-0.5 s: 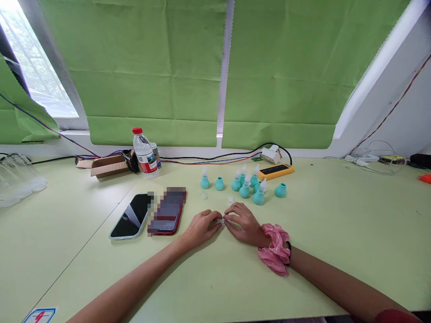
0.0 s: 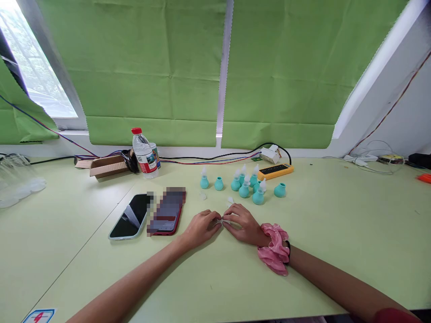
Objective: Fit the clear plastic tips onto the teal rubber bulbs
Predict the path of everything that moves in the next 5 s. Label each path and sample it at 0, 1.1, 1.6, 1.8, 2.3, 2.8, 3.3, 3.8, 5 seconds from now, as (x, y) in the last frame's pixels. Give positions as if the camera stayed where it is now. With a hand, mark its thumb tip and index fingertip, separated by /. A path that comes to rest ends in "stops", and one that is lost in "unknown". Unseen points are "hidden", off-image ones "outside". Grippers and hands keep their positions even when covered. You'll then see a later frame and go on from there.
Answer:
teal rubber bulb: (219, 184) (219, 184) (219, 184) (219, 184) (219, 184) (219, 184) (217, 184) (221, 191) (234, 225)
left hand: (219, 225)/(221, 222) (219, 224)/(222, 222) (219, 225)/(222, 222) (219, 225)/(222, 223) (218, 224)/(221, 221) (219, 224)/(224, 218) (220, 228)/(224, 225) (221, 227)/(224, 224) (221, 217)/(225, 215)
right hand: (225, 223)/(222, 223) (227, 222)/(224, 223) (227, 223)/(223, 224) (227, 223)/(223, 224) (226, 225)/(223, 225) (227, 223)/(222, 221) (215, 189)/(219, 172) (216, 197)/(221, 195) (230, 225)/(232, 225)

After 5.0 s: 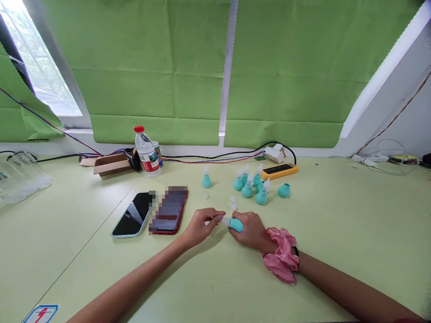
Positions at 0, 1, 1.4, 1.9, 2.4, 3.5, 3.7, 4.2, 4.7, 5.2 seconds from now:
teal rubber bulb: (236, 225) (237, 229) (240, 231) (237, 223) (238, 235) (235, 225) (234, 225) (239, 227) (242, 229) (242, 232)
clear plastic connector: (224, 221) (224, 225) (224, 221) (232, 210) (226, 231) (226, 217) stops
clear plastic tip: (233, 199) (233, 199) (233, 199) (233, 199) hidden (217, 209) stops
left hand: (224, 217)/(228, 215) (229, 230)/(230, 229) (227, 224)/(230, 215) (209, 222)/(210, 216) (225, 208)/(240, 201) (220, 211)/(221, 210) stops
right hand: (233, 225)/(235, 226) (229, 241)/(236, 238) (229, 234)/(232, 239) (227, 220)/(231, 224) (227, 240)/(231, 241) (225, 226)/(233, 230) (225, 228)/(232, 231) (227, 229)/(232, 233) (232, 221)/(233, 232) (229, 223)/(232, 234)

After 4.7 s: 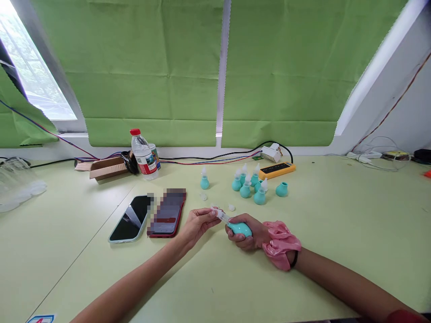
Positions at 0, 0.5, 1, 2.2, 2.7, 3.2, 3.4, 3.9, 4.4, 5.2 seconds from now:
teal rubber bulb: (240, 230) (240, 233) (241, 231) (224, 191) (228, 192) stops
clear plastic connector: (225, 218) (225, 220) (226, 219) (223, 182) (228, 184) stops
clear plastic tip: (218, 211) (218, 213) (219, 213) (220, 176) (229, 178) stops
clear plastic connector: (204, 196) (204, 196) (204, 196) (204, 196) hidden hidden hidden hidden (224, 224) (226, 226)
small translucent plastic insert: (244, 216) (244, 216) (244, 216) (244, 216) (244, 216) (242, 215) (243, 216) (242, 217) (240, 220) (230, 221)
left hand: (217, 212)/(219, 211) (218, 213)/(220, 214) (218, 214)/(222, 212) (217, 233)/(227, 221) (212, 219)/(222, 207) (203, 207)/(213, 195) (202, 205)/(209, 204) (209, 203)/(214, 198) (225, 230)/(226, 218) (226, 232)/(225, 225)
right hand: (230, 222)/(232, 233) (228, 225)/(230, 235) (226, 227)/(228, 236) (220, 182)/(219, 180) (231, 187)/(232, 174) (238, 215)/(234, 214) (238, 213)/(235, 213) (235, 216)/(232, 215) (232, 220)/(228, 219) (230, 221)/(225, 219)

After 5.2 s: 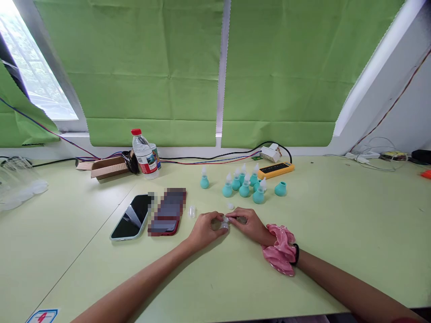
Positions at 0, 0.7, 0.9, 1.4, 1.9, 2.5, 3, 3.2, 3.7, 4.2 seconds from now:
left hand: (225, 230)/(224, 223) (225, 229)/(225, 219) (225, 229)/(224, 220) (226, 230)/(224, 221) (227, 227)/(224, 222) (221, 216)/(223, 213) (223, 219)/(224, 216) (227, 223)/(226, 218) (224, 223)/(228, 224) (225, 226)/(228, 223)

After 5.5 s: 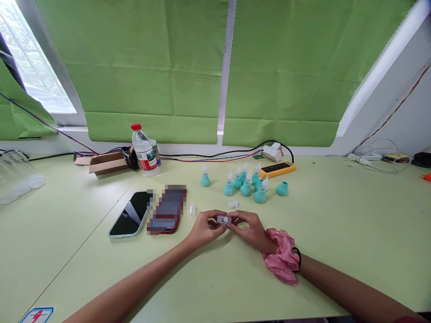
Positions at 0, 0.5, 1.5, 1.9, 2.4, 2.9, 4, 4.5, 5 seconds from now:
teal rubber bulb: (282, 189) (282, 189) (282, 189) (282, 189) (282, 189) (283, 187) (240, 223) (239, 227) (237, 225)
left hand: (227, 226)/(230, 218) (231, 225)/(230, 218) (230, 220)/(230, 219) (224, 217)/(226, 211) (223, 220)/(222, 213) (220, 209)/(221, 213) (233, 231)/(230, 216) (234, 227)/(235, 220) (231, 222)/(218, 232)
right hand: (228, 225)/(225, 218) (229, 225)/(226, 219) (228, 228)/(225, 222) (233, 220)/(229, 213) (277, 180)/(284, 173) (278, 187)/(284, 183) (236, 224)/(236, 223) (234, 227)/(234, 228) (231, 226)/(231, 227)

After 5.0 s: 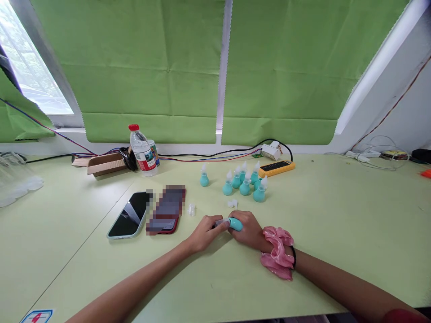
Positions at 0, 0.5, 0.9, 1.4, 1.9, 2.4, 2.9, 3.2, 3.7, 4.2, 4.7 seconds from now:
teal rubber bulb: (236, 224) (235, 225) (238, 231) (241, 241) (244, 242) (217, 192) (206, 191) (206, 189) (235, 205) (253, 208) (251, 210)
clear plastic connector: (223, 223) (222, 224) (227, 235) (234, 248) (228, 239) (216, 183) (208, 182) (208, 181) (235, 193) (244, 196) (239, 203)
clear plastic cap: (192, 210) (192, 210) (192, 210) (192, 210) (192, 210) (196, 210) (199, 211) (212, 215) (212, 208) (207, 204) hidden
left hand: (229, 221)/(217, 232) (231, 226)/(217, 233) (233, 239)/(223, 242) (240, 256)/(230, 244) (236, 245)/(225, 237) (200, 211)/(200, 201) (197, 214)/(201, 209) (212, 218)/(210, 213) (209, 212)/(214, 203) (232, 210)/(239, 207) (227, 199)/(229, 196)
right hand: (230, 225)/(230, 226) (233, 225)/(231, 226) (235, 241)/(239, 243) (243, 265)/(236, 258) (231, 237)/(225, 239) (213, 184)/(214, 185) (206, 188)/(208, 187) (207, 189)/(207, 185) (234, 203)/(235, 197) (247, 205)/(247, 201) (244, 212)/(242, 206)

